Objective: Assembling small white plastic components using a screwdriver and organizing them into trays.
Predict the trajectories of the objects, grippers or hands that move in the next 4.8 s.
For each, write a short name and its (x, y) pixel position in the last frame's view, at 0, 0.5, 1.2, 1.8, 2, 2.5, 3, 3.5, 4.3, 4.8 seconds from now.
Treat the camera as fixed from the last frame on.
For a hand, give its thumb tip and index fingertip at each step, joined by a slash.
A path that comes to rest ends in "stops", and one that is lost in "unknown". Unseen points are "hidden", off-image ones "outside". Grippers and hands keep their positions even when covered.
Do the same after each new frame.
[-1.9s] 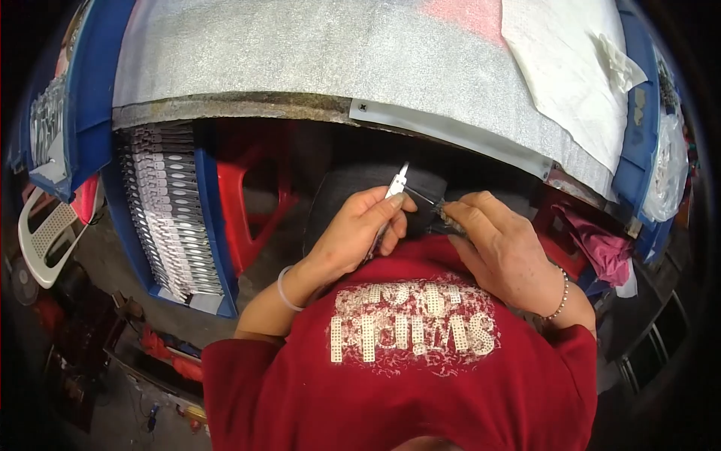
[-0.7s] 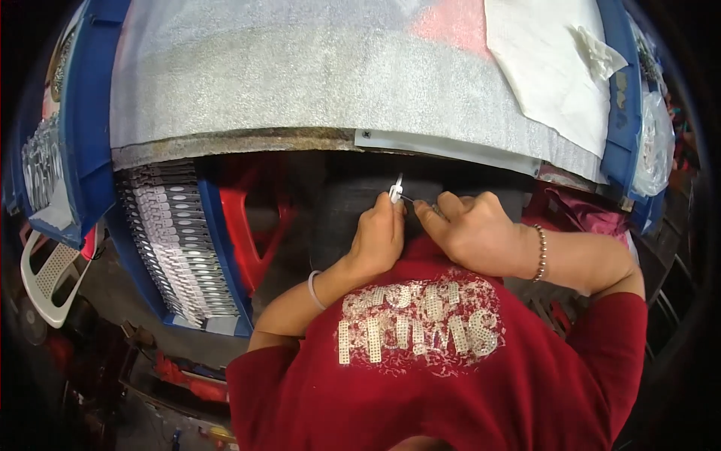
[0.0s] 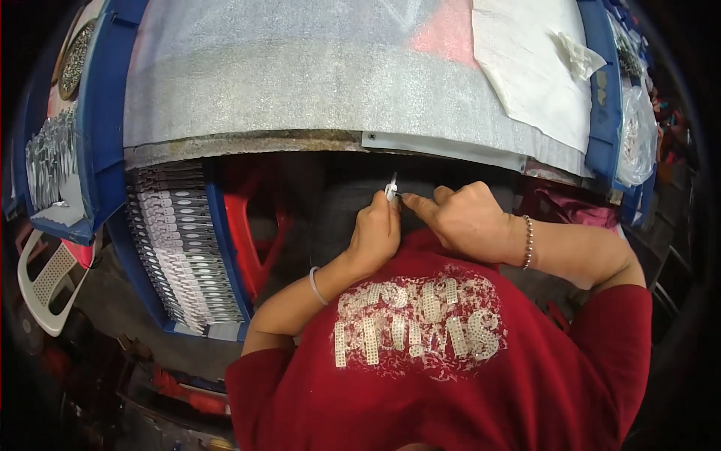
metal drafting compass with white plastic head: (391, 193) (391, 184) (388, 191) (391, 192) (388, 190) (390, 184) (387, 231) (400, 214) (395, 238) (429, 234)
small screwdriver: (415, 200) (425, 193) (424, 196) (416, 201) (411, 197) (419, 192) (425, 210) stops
crumpled white wiping tissue: (579, 56) (579, 56) (579, 56) (579, 56) (579, 56) (579, 56) (569, 43) (424, 175) (409, 230) (439, 205)
left hand: (396, 200)/(390, 206) (394, 193)/(390, 199) (395, 198)/(400, 211) (395, 200)/(393, 207) (394, 197)/(391, 203) (395, 193)/(390, 197) (383, 210)/(417, 231) (392, 230)/(388, 218) (405, 258)/(397, 254) (439, 245)/(453, 249)
right hand: (433, 219)/(412, 197) (423, 205)/(413, 187) (449, 225)/(437, 204) (438, 223)/(412, 198) (436, 222)/(410, 196) (424, 206)/(414, 188) (582, 57)/(586, 39) (455, 197)/(450, 178) (430, 251)/(419, 241) (471, 240)/(465, 226)

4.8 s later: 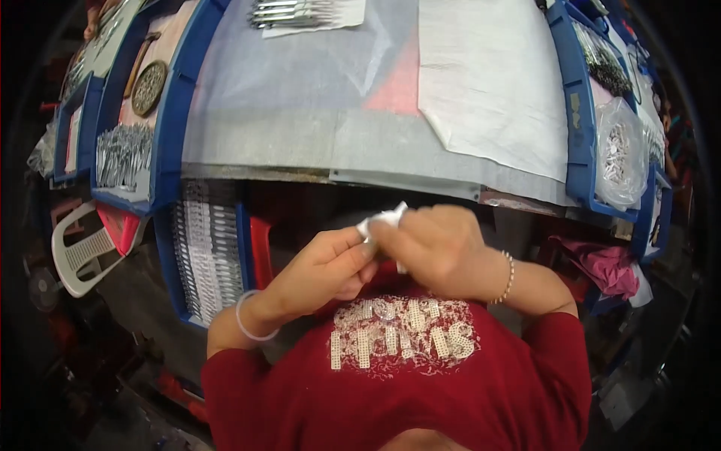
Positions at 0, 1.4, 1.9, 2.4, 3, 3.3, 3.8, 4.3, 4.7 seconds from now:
metal drafting compass with white plastic head: (367, 238) (386, 221) (360, 230) (359, 224) (249, 265) (224, 274) (201, 283) (200, 290) hidden
crumpled white wiping tissue: (385, 222) (498, 35) stops
left hand: (372, 246)/(391, 253) (378, 203)/(416, 231) (348, 209)/(389, 236) (351, 208)/(391, 233) (328, 244)/(310, 185) (277, 284)/(246, 234) (265, 290)/(245, 283) (267, 287)/(251, 283) (254, 291)/(242, 287)
right hand: (401, 245)/(389, 230) (401, 134)/(388, 153) unknown

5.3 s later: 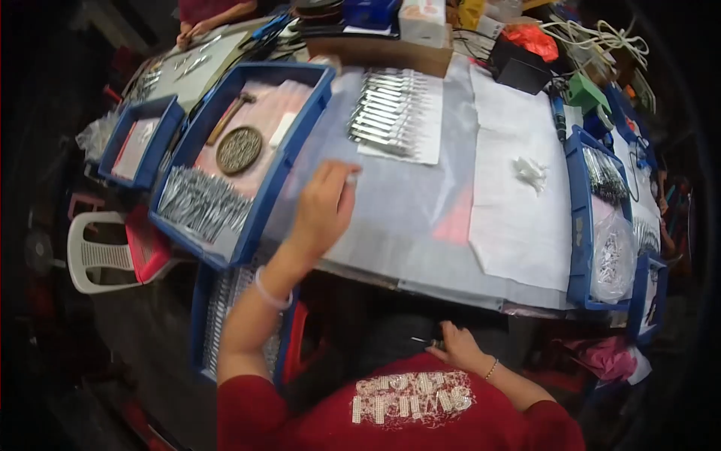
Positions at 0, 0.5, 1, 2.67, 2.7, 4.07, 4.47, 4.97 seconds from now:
metal drafting compass with white plastic head: hidden (395, 70) (394, 255) (417, 328) stops
small screwdriver: (435, 344) (432, 335) (447, 336) (431, 329) stops
left hand: (346, 185)/(356, 171) (387, 91)/(393, 88) (387, 255)/(399, 240) (418, 334)/(413, 336) stops
right hand: (429, 351)/(442, 329) (427, 344)/(441, 341) (448, 352)/(447, 332) (440, 345)/(432, 331) (438, 344)/(431, 330) (444, 346)/(437, 333) stops

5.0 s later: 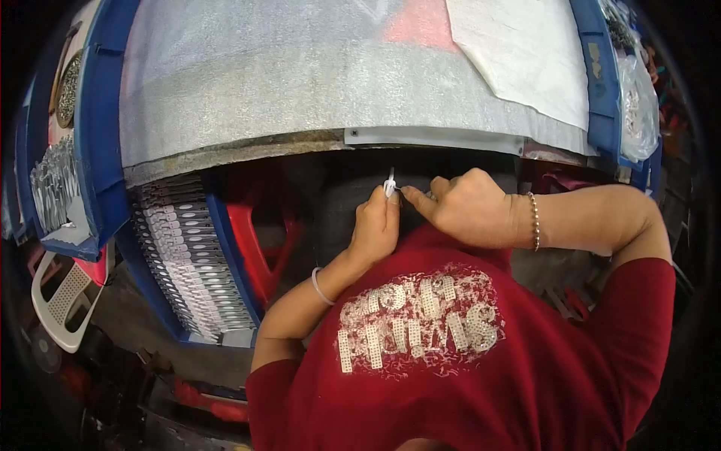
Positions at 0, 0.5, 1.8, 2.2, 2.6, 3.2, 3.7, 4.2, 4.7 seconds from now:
right hand: (441, 211)/(413, 190) (430, 204)/(419, 186) (442, 203)/(428, 184) (428, 196)/(423, 187) (438, 216)/(409, 191) (435, 210)/(422, 186) (450, 220)/(434, 195) (445, 210)/(424, 189) (436, 212)/(418, 190)

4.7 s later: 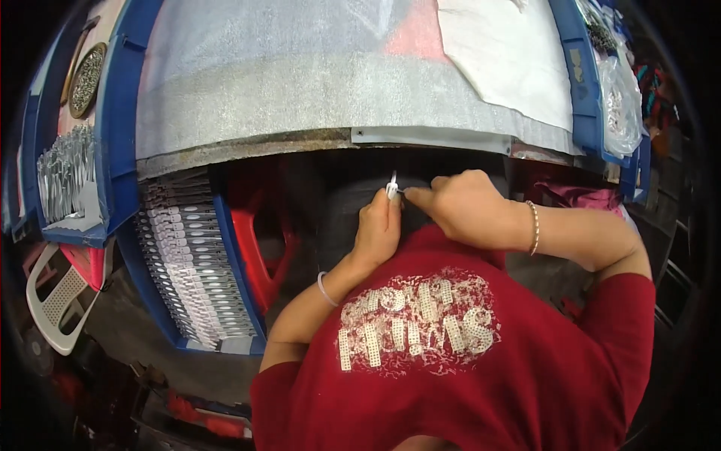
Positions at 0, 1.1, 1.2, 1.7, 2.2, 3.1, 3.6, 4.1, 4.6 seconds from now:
metal drafting compass with white plastic head: (392, 191) (386, 199) (387, 199) (392, 200) (394, 205) (391, 219) (379, 222) (366, 203) (354, 207)
small screwdriver: (410, 194) hidden hidden hidden hidden (431, 205) stops
crumpled white wiping tissue: (519, 3) (519, 3) (519, 3) (519, 3) (519, 3) (519, 3) (519, 3) (519, 3) (462, 11)
left hand: (397, 198)/(395, 202) (397, 207)/(400, 203) (398, 208)/(400, 201) (391, 210)/(388, 200) (391, 214)/(390, 206) (387, 229)/(386, 220) (374, 216)/(392, 218) (363, 212)/(374, 211) (356, 220)/(350, 198)
right hand: (434, 211)/(416, 192) (414, 234)/(407, 220) (399, 235)/(398, 232) (386, 234)/(395, 242) (383, 237)/(394, 247) (383, 252)/(399, 259) (379, 245)/(382, 255) (520, 87)/(513, 74) (470, 40)/(466, 20)

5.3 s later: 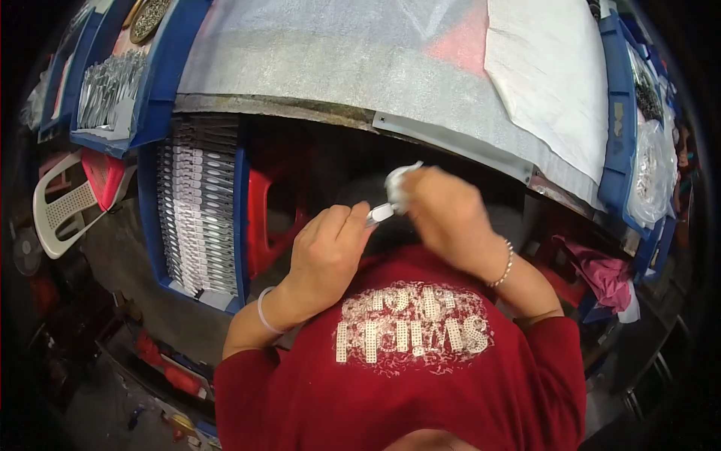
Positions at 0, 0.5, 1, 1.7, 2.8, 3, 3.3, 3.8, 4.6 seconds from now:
metal drafting compass with white plastic head: (376, 215) (377, 221) (358, 242) (316, 228) (182, 239) (183, 237) (176, 236) hidden hidden
crumpled white wiping tissue: (399, 185) (392, 194) (372, 211) (529, 75) hidden hidden hidden (532, 53) (532, 53)
left hand: (362, 233)/(367, 212) (370, 237)/(373, 229) (360, 249)/(375, 265) (316, 243)/(312, 222) (255, 264)/(230, 263) (252, 266)/(228, 264) (248, 264)/(229, 261) (264, 259)/(252, 252) (372, 189)/(379, 172)
right hand: (415, 210)/(409, 192) (413, 219)/(405, 203) (406, 237)/(395, 225) (538, 96)/(523, 60) (182, 243)/(180, 236) (183, 240)/(181, 235) (176, 237)/(172, 233) (399, 377)/(400, 367) (498, 287)/(512, 288)

